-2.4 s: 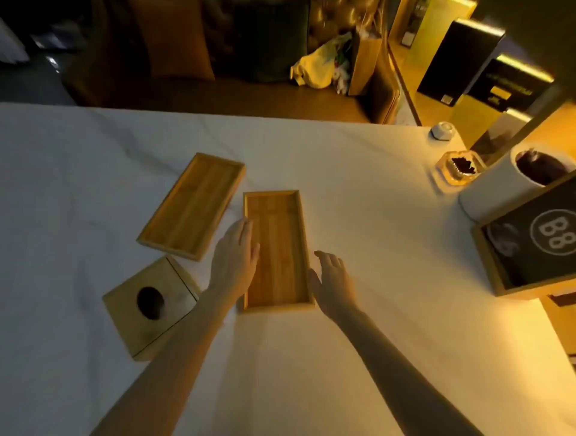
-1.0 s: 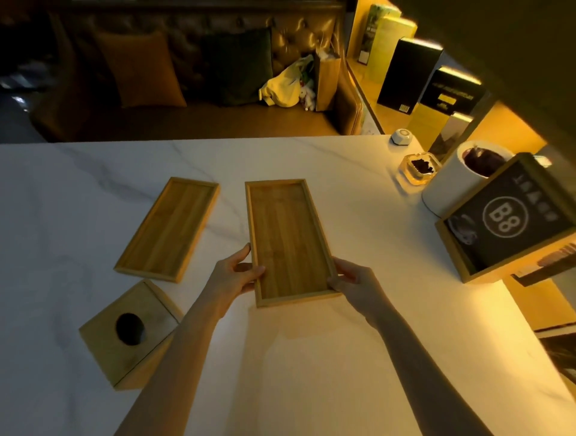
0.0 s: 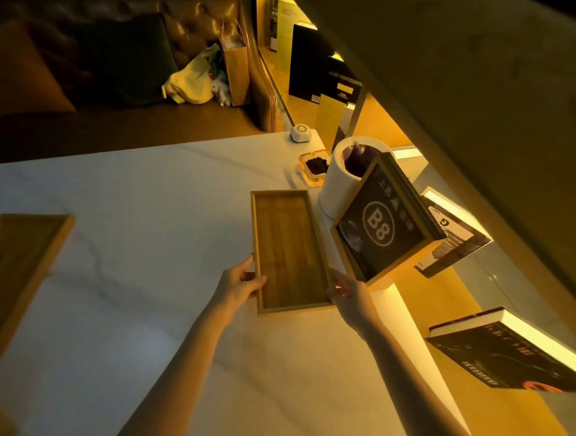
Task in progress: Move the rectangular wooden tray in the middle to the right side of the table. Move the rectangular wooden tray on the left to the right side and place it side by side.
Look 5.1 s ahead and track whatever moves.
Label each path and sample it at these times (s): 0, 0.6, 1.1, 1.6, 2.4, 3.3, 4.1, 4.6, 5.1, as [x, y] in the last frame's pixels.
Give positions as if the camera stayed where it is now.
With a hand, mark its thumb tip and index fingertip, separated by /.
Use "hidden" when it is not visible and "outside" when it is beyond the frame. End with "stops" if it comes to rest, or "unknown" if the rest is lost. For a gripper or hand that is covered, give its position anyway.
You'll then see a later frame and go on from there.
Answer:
rectangular wooden tray: [289, 249] [296, 244] [297, 243] [300, 242] [305, 245] stops
rectangular wooden tray: [18, 274] [18, 274] [18, 274] [18, 274] [18, 274] [18, 274] [18, 274] [18, 274] [38, 278]
left hand: [264, 278]/[254, 255] [275, 268]/[271, 249] [277, 268]/[272, 254] [283, 303]/[274, 273] [292, 305]/[283, 278] [287, 295]/[283, 292] outside outside outside
right hand: [328, 287]/[323, 269] [336, 280]/[331, 269] [338, 283]/[339, 272] [311, 316]/[321, 287] [326, 319]/[334, 290] [320, 300]/[326, 289] [29, 308]/[50, 293] outside/[18, 305] outside

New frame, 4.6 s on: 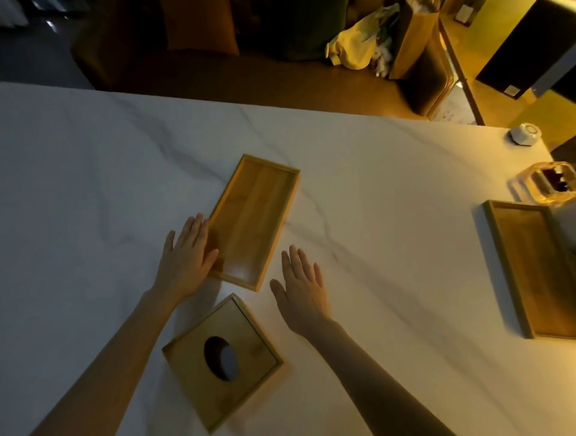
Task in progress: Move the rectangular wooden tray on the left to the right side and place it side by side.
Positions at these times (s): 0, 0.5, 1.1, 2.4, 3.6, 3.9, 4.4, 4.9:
rectangular wooden tray: [251, 220] [253, 218] [309, 213] [452, 255] [456, 256] [463, 258] [467, 259] [474, 263]
left hand: [215, 248]/[204, 219] [211, 244]/[219, 230] [276, 254]/[276, 235] [446, 294]/[436, 272] [445, 309]/[431, 285] [490, 351]/[442, 310] [495, 355]/[450, 313] [502, 362]/[461, 319]
right hand: [273, 276]/[285, 247] [258, 264]/[262, 240] [350, 285]/[353, 250] [514, 322]/[507, 298] [504, 342]/[506, 314] [487, 357]/[505, 324] [496, 358]/[506, 323] [507, 361]/[524, 329]

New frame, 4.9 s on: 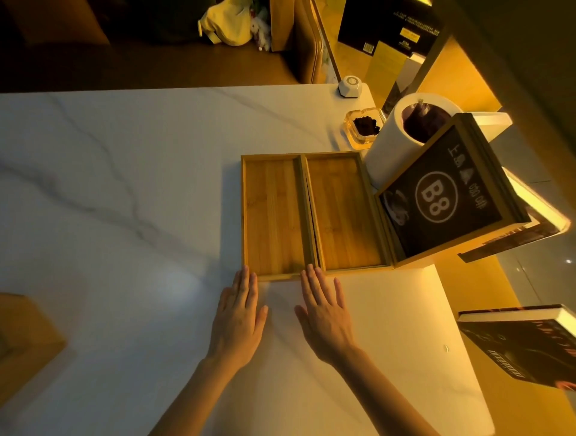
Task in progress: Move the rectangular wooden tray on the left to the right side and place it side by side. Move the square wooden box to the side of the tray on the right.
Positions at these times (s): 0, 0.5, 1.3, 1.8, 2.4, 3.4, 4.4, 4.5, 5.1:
square wooden box with oval hole: [22, 343] [22, 343] [22, 343] [22, 343] [21, 332] [313, 302] [397, 317] [401, 321] [402, 319]
left hand: [269, 303]/[253, 271] [271, 305]/[255, 273] [148, 290]/[155, 296] outside outside [273, 303]/[269, 311] [379, 330]/[356, 285] [390, 344]/[369, 295] [387, 340]/[370, 285]
right hand: [293, 301]/[305, 268] [295, 304]/[306, 270] [218, 256]/[230, 263] [29, 342]/[49, 320] outside/[49, 321] [352, 330]/[351, 311] [449, 349]/[473, 324] [446, 361]/[469, 325] [426, 366]/[452, 329]

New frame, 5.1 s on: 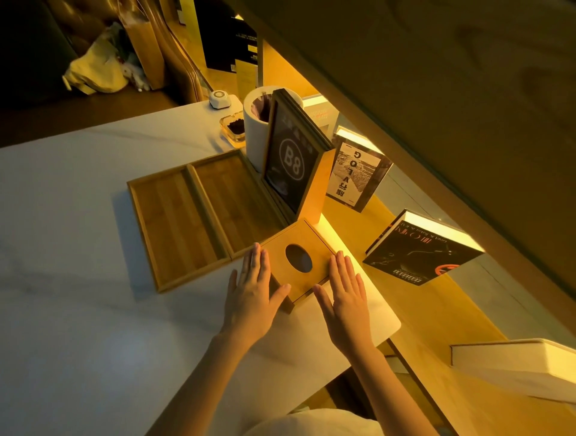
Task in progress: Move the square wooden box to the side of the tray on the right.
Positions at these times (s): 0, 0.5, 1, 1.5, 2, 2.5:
square wooden box with oval hole: [298, 263] [299, 262] [305, 253] [319, 242] [326, 238] [323, 239]
left hand: [288, 282]/[262, 245] [289, 285]/[269, 247] [298, 277]/[279, 239] [312, 266]/[294, 229] [319, 259]/[301, 223] [296, 234]/[288, 219]
right hand: [314, 285]/[332, 253] [305, 287]/[325, 256] [313, 283]/[330, 254] [328, 269]/[343, 242] [333, 264]/[349, 236] [312, 242]/[311, 229]

